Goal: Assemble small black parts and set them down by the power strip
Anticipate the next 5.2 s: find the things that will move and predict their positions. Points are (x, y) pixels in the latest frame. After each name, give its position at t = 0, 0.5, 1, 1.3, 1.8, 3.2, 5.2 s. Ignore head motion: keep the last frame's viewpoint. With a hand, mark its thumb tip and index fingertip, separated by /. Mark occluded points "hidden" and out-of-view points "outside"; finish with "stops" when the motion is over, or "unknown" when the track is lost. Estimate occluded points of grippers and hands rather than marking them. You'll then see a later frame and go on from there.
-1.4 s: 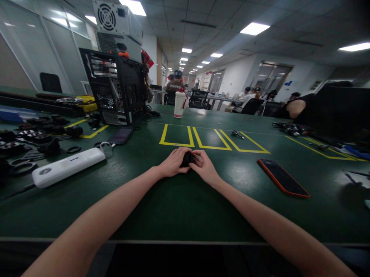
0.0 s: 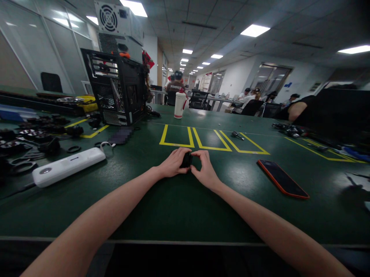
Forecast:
black plastic housing: (186, 160) (186, 160) (185, 159) (182, 155) (183, 154) (159, 250) (67, 198)
black plastic ring: (190, 159) (190, 159) (196, 161) (198, 161) (197, 161) (174, 248) (233, 224)
left hand: (189, 169)/(193, 152) (189, 169)/(193, 153) (189, 167)/(191, 151) (188, 160)/(186, 149) (188, 160)/(186, 145) outside/(168, 215) (83, 197)/(88, 184)
right hand: (194, 166)/(192, 155) (191, 161)/(190, 154) (197, 162)/(196, 152) (196, 164)/(195, 156) (197, 165)/(196, 155) (180, 274)/(180, 234) (222, 217)/(217, 207)

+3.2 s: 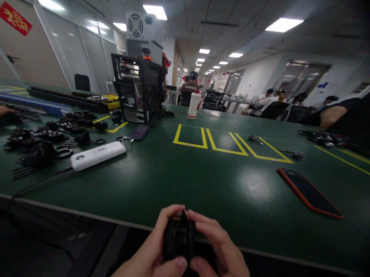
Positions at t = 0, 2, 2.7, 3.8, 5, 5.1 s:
black plastic housing: (175, 239) (98, 182) (204, 159) stops
black plastic ring: (191, 239) (249, 230) (208, 158) stops
left hand: (186, 266)/(184, 210) (110, 183)/(114, 172) (207, 165)/(212, 156) (207, 167)/(209, 149) stops
right hand: (196, 264)/(197, 227) (237, 221)/(231, 210) (209, 159)/(206, 155) (208, 161)/(206, 153) (208, 158)/(207, 153) (208, 157)/(206, 153)

